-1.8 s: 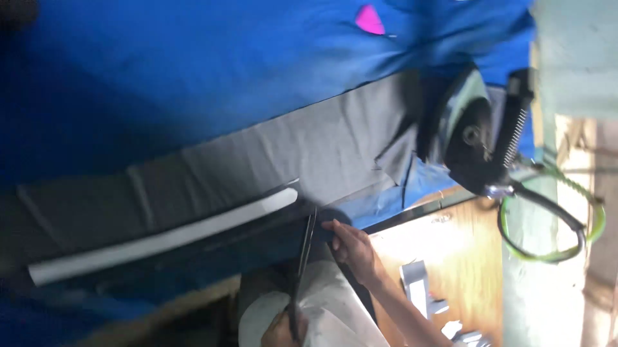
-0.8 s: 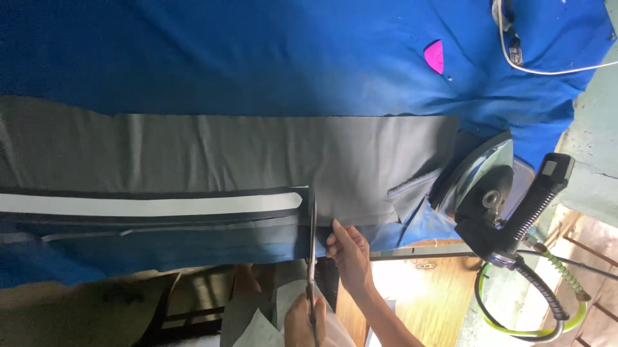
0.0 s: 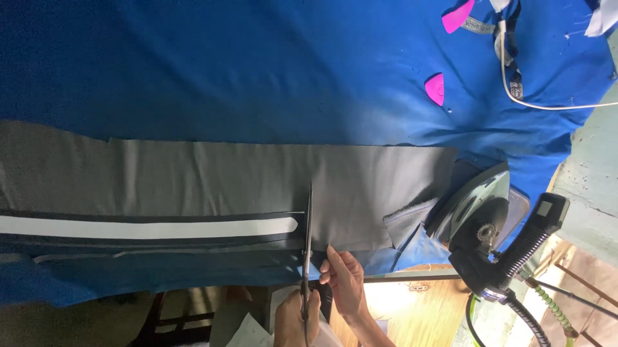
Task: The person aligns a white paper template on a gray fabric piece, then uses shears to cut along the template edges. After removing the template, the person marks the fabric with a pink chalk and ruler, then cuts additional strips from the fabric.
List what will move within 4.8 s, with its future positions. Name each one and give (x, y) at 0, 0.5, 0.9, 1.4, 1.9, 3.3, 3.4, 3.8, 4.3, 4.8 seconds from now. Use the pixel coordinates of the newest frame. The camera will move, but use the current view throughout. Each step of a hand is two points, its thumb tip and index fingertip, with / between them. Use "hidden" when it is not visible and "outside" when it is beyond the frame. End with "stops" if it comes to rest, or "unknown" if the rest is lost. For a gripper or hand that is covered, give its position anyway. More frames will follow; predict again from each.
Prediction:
large metal tailor's shears: (307, 255) (309, 236) (307, 230) (247, 283) (226, 271) outside outside outside outside outside
long gray fabric panel: (188, 188) (183, 187) (169, 186) (123, 173) stops
left hand: (316, 289)/(311, 310) (319, 272)/(323, 283) (317, 266)/(313, 292) (234, 325)/(228, 337) (194, 310)/(180, 319) outside outside outside outside outside
right hand: (330, 251)/(326, 264) (330, 250)/(327, 265) (329, 249)/(326, 266) (365, 217)/(370, 202) (302, 253)/(316, 248) outside (12, 180)/(52, 164) (316, 271)/(332, 265) (292, 261)/(311, 258) (364, 225)/(364, 222)

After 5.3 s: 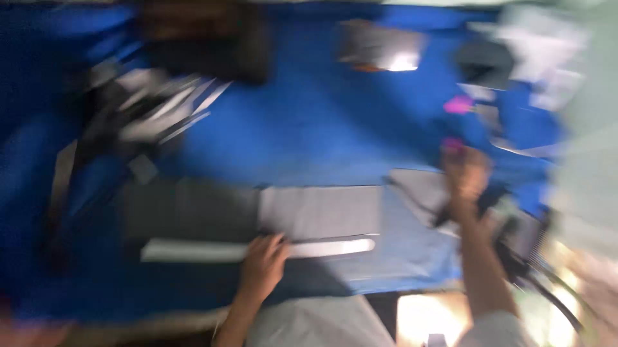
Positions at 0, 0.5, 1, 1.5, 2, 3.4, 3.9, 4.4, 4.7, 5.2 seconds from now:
white template strip with gray backing: (259, 251) (261, 253) (292, 274) (418, 344) (459, 341) (384, 271) stops
pink triangular tailor's chalk: (452, 146) (418, 170) (356, 286) (462, 339) outside (339, 221) (224, 214) (116, 232) (174, 217) (184, 245)
clear plastic ruler: (144, 162) (144, 162) (144, 162) (144, 162) hidden (134, 167) (111, 186) (96, 290) outside outside
left hand: (285, 252)/(287, 247) (265, 251)/(263, 241) (306, 283)/(310, 283) outside/(412, 322) (439, 263)/(432, 258) (110, 191)/(95, 185) (91, 223)/(84, 220) (91, 346)/(107, 340) outside outside/(101, 334)
right hand: (451, 150)/(460, 148) (420, 173)/(421, 169) (363, 286)/(353, 283) (470, 336)/(465, 330) outside (340, 224)/(339, 221) (221, 216)/(229, 214) (113, 232)/(130, 231) (171, 219)/(177, 220) (182, 248)/(190, 239)

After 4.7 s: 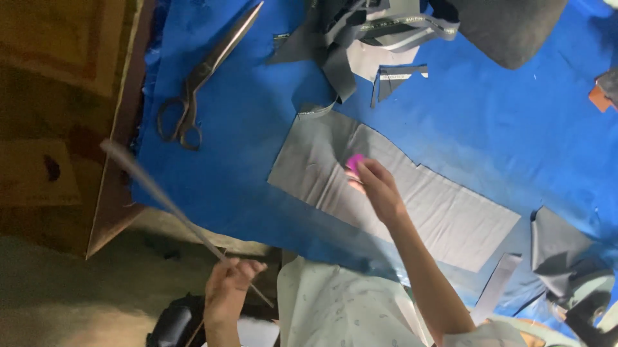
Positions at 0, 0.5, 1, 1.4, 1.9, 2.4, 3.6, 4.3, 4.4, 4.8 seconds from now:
pink triangular tailor's chalk: (355, 162) (355, 194) (324, 178) (320, 175) (320, 173) (309, 175) (344, 195) (339, 195) (341, 197) (382, 215)
clear plastic ruler: (188, 224) (253, 265) (254, 263) (253, 260) (253, 263) (254, 262) (292, 279) (293, 279) (293, 280) (336, 291)
left hand: (229, 276)/(237, 253) (253, 261)/(248, 241) (276, 238)/(272, 224) (275, 234)/(271, 219) (277, 233)/(273, 218) (276, 232)/(273, 217) (314, 249)/(308, 238) (314, 247)/(309, 236) (315, 249)/(310, 237) (355, 268)/(350, 256)
right hand: (356, 164)/(351, 165) (358, 198)/(356, 189) (323, 187)/(327, 175) (315, 186)/(315, 171) (318, 178)/(315, 169) (316, 177)/(310, 173) (350, 199)/(345, 193) (351, 198)/(342, 193) (355, 199)/(344, 196) (387, 221)/(382, 212)

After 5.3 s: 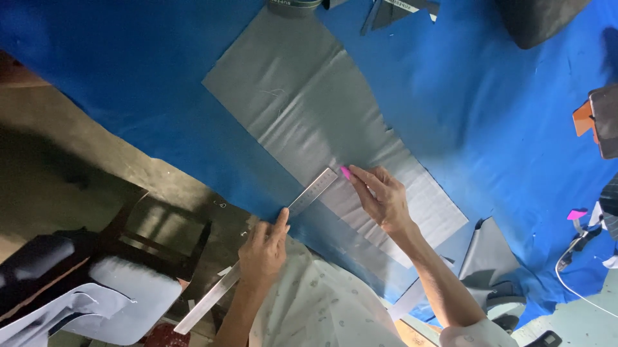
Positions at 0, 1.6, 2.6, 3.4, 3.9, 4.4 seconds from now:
long gray fabric panel: (330, 140) (330, 140) (330, 140) (339, 157) (323, 149) (317, 142)
pink triangular tailor's chalk: (345, 173) (489, 153) hidden hidden hidden hidden
clear plastic ruler: (258, 251) (85, 148) outside hidden hidden hidden
left hand: (286, 227)/(284, 212) (97, 173)/(70, 149) outside outside unknown
right hand: (350, 179)/(351, 169) (499, 156)/(498, 151) (204, 170)/(194, 161) (243, 106)/(228, 100) (227, 82)/(205, 81) (218, 81)/(204, 72)

